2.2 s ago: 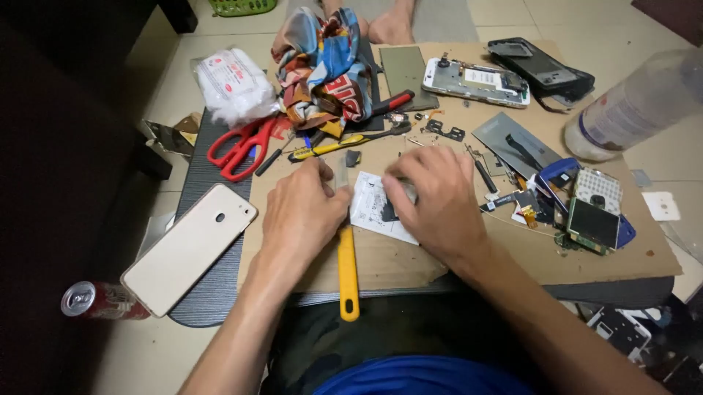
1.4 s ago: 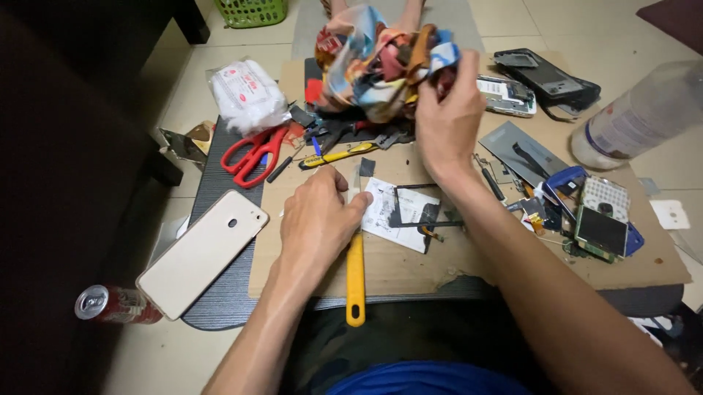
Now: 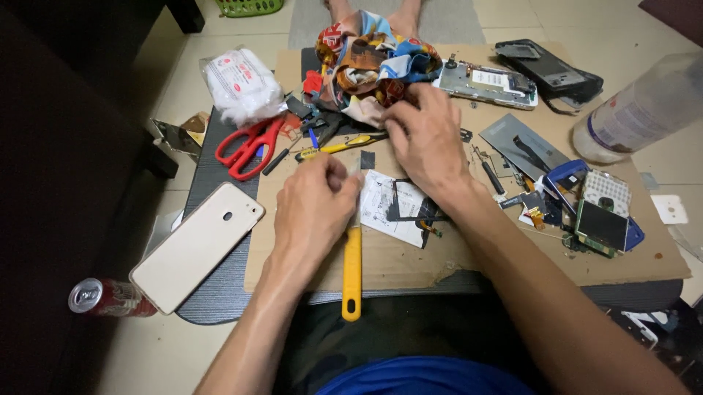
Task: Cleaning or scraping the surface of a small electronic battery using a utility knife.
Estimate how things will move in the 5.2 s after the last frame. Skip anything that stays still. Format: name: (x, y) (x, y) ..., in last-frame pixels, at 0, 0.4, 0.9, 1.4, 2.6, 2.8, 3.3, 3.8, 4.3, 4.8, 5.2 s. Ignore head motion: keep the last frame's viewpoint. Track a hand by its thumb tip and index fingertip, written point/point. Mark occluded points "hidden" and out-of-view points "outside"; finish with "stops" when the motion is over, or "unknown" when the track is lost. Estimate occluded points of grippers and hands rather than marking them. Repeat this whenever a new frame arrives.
left hand: (355, 181)/(343, 181) (388, 177)/(376, 166) (376, 183)/(378, 183) (376, 186)/(378, 190) (382, 188)/(381, 194) (382, 186)/(378, 194) (386, 190)/(380, 195) (384, 187)/(379, 196) (377, 181)/(379, 187) stops
right hand: (388, 121)/(385, 124) (400, 163)/(390, 166) (409, 183)/(408, 177) stops

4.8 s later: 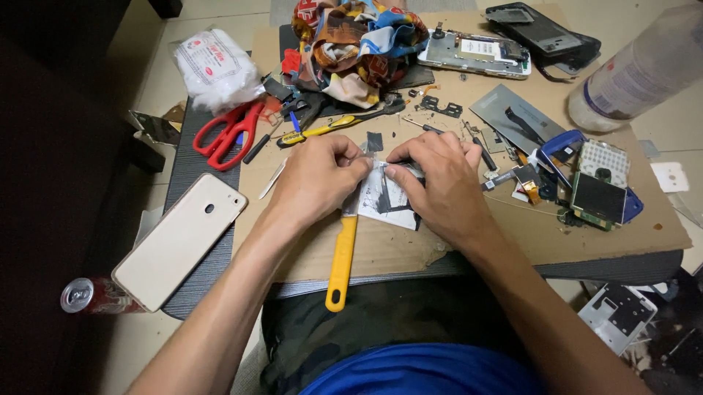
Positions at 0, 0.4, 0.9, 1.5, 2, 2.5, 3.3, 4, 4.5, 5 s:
left hand: (362, 167)/(361, 169) (360, 166)/(363, 169) (361, 165)/(362, 169) (362, 168)/(364, 171) (364, 172)/(364, 175) (364, 172)/(364, 176) (364, 175)/(364, 179) (370, 179)/(364, 178) (367, 181)/(363, 182) (371, 185)/(366, 183)

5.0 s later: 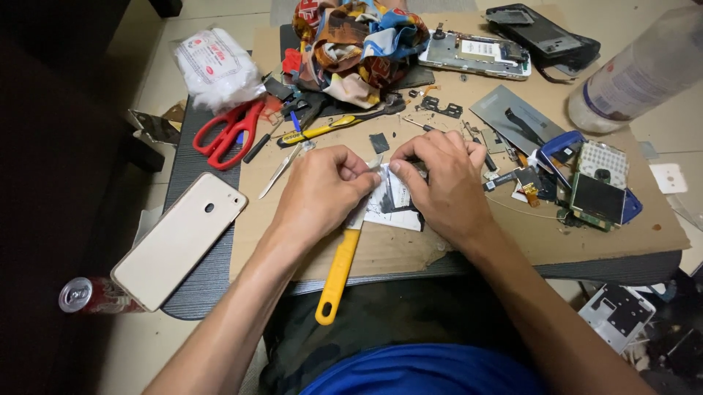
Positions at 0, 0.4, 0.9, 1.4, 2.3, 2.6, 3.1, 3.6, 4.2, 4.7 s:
black phone frame with flex cable: (404, 190) (405, 190) (405, 189) (406, 189) (403, 175) stops
small thin metal blade: (377, 170) (376, 168) (375, 166) (376, 164) (375, 156) stops
left hand: (370, 185)/(366, 183) (374, 182)/(367, 182) (372, 181)/(365, 180) (372, 180)/(366, 179) (365, 161)/(369, 153) (366, 158)/(368, 152) (365, 157)/(368, 153) (370, 165)/(368, 160) (370, 162)/(369, 159) (369, 158)/(366, 159)
right hand: (392, 160)/(395, 162) (392, 160)/(394, 161) (391, 160)/(394, 161) (392, 160)/(394, 161) (389, 146)/(392, 148) stops

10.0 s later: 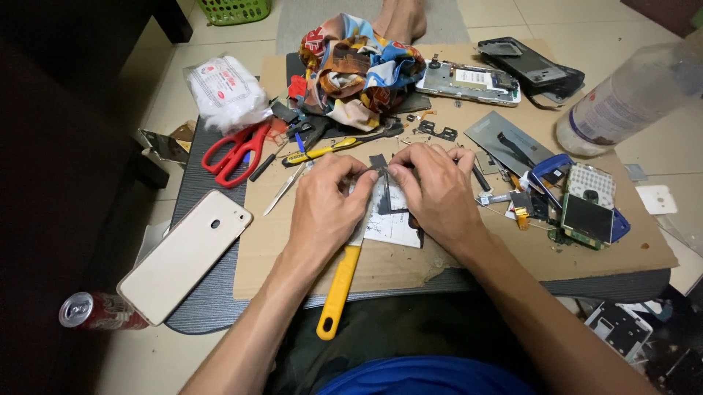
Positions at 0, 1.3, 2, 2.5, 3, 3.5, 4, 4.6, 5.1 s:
left hand: (371, 176)/(367, 179) (369, 185)/(359, 195) (372, 187)/(363, 196) (372, 188)/(364, 197) (371, 186)/(365, 197) (371, 188)/(363, 199) (372, 188)/(365, 197) (371, 188)/(364, 196) (323, 159)/(315, 166)

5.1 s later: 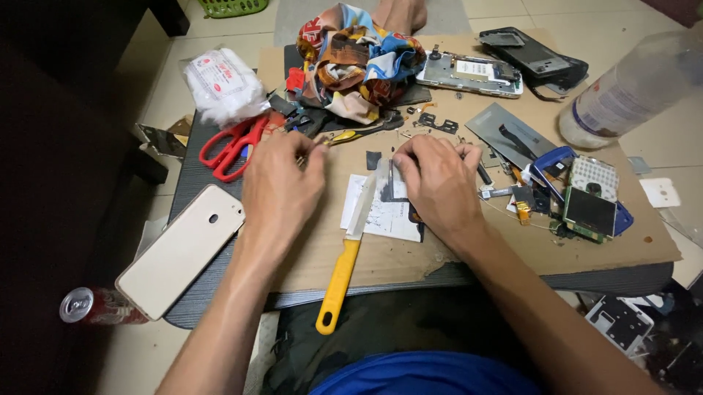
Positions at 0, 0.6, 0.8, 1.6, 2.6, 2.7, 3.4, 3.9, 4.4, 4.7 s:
yellow-handled knife: (351, 247) (351, 247) (351, 247) (347, 249) (292, 213) (290, 209) (282, 197) stops
black phone frame with flex cable: (403, 182) (404, 183) (404, 184) (407, 187) (402, 189) (402, 190) stops
left hand: (321, 152)/(313, 160) (318, 165)/(311, 163) (326, 162)/(315, 161) (366, 203)/(362, 181) (368, 182)/(359, 187) (364, 184)/(359, 189) (361, 191)/(356, 204) (362, 190)/(358, 202) stops
right hand: (394, 155)/(399, 159) (397, 154)/(400, 158) (397, 154)/(400, 157) (403, 157)/(404, 163) (388, 164)/(392, 166) (388, 165)/(391, 168) (382, 171)/(386, 172) stops

